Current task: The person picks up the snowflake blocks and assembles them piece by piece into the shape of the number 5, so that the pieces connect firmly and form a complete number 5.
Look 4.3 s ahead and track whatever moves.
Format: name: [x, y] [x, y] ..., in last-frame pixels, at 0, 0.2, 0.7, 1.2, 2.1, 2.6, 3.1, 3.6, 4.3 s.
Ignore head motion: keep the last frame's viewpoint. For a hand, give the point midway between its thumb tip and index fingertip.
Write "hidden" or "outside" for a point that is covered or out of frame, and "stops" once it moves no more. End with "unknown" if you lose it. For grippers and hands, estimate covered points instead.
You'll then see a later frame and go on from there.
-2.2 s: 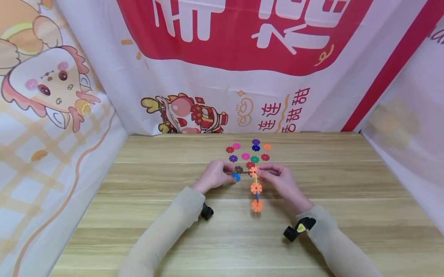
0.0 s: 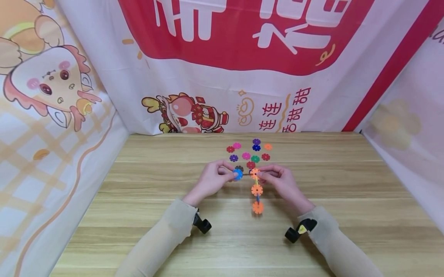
light blue snowflake block: [238, 175] [239, 175] [239, 175] [241, 176] [242, 173] [245, 174] stops

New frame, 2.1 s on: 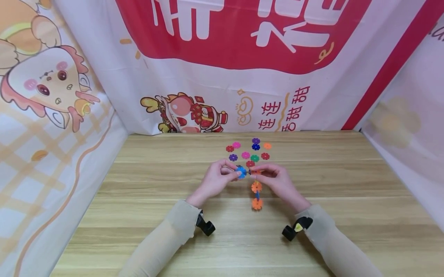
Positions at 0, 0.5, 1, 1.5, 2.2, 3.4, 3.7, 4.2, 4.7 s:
brown snowflake block: [239, 168] [239, 168] [239, 168] [238, 167] [236, 169] [234, 175] [236, 176] stops

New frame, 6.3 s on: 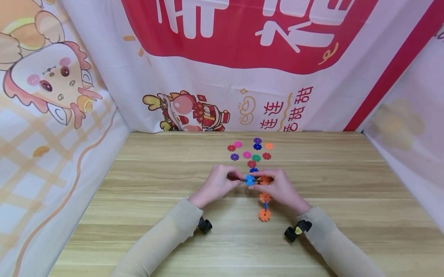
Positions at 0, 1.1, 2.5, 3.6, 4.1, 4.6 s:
purple snowflake block: [234, 157] [234, 157] [236, 158] [238, 175] [240, 177] [241, 177]
left hand: [240, 180] [231, 155] [232, 157] [233, 171] stops

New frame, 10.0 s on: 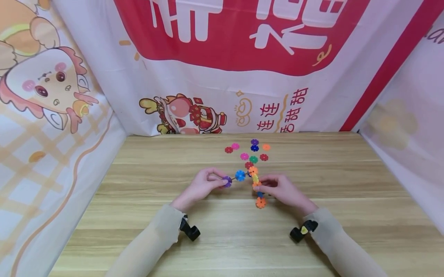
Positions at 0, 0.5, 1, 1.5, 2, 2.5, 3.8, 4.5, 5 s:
orange, yellow and blue snowflake block assembly: [257, 185] [249, 179] [231, 169] [222, 168] [220, 167] [220, 167] [220, 167] [220, 166] [223, 167]
light blue snowflake block: [240, 175] [231, 181] [217, 180] [209, 178] stops
brown snowflake block: [234, 178] [227, 187] [217, 188] [210, 185] [209, 181] [208, 180] [207, 180] hidden hidden
purple snowflake block: [227, 182] [223, 193] [217, 196] [210, 191] [209, 186] stops
red snowflake block: [229, 150] [229, 150] [229, 150] [229, 150] [229, 150] [228, 150] [223, 163] [216, 185] [214, 185]
left hand: [223, 180] [220, 191] [214, 195] [207, 191] [206, 186] stops
right hand: [251, 185] [244, 175] [227, 164] [218, 162] [227, 157] [228, 149] [223, 164] [215, 185] [213, 186]

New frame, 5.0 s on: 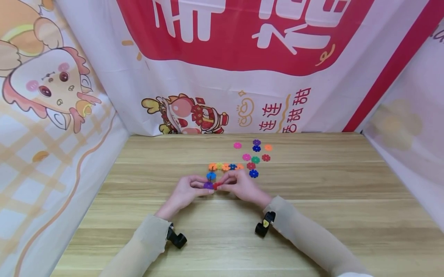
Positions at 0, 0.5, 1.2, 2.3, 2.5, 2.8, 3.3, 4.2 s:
pink snowflake block: [237, 145] [237, 145] [237, 145] [237, 145] [236, 145] [238, 144] [236, 147] [229, 181]
right hand: [215, 186] [213, 186] [212, 185] [233, 144] [233, 145] [234, 144] [232, 147] [226, 178]

